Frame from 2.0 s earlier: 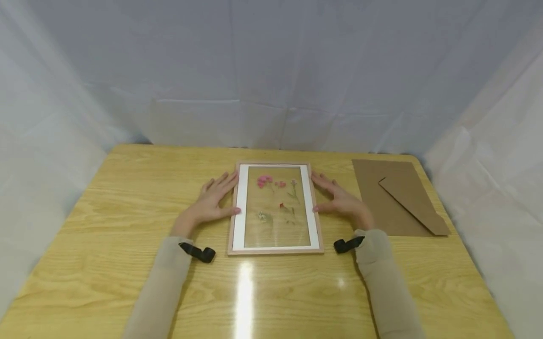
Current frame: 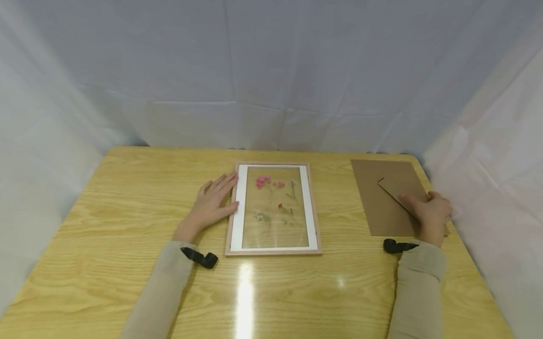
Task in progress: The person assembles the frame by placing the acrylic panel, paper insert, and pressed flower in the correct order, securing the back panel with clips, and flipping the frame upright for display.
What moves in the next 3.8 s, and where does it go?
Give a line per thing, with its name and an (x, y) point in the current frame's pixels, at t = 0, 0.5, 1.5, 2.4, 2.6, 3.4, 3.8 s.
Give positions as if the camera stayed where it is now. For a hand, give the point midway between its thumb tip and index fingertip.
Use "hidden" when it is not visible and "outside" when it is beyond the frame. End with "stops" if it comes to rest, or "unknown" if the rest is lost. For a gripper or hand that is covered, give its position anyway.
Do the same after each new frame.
brown back panel with stand: (395, 197) (394, 197) (395, 197) (395, 197) (395, 197) (388, 185) (353, 180)
right hand: (406, 192) (402, 195) (402, 201) (406, 198) (403, 199) (407, 180) (379, 178)

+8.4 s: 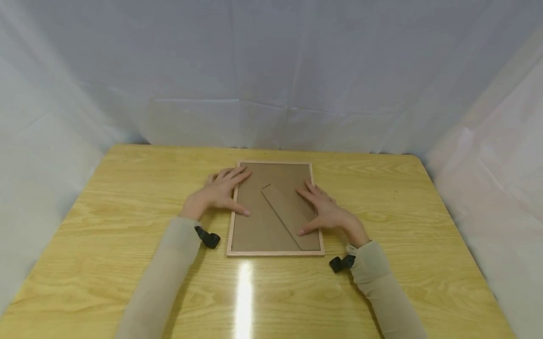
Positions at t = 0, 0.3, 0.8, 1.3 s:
right hand: (290, 207) (289, 207) (289, 206) (284, 192)

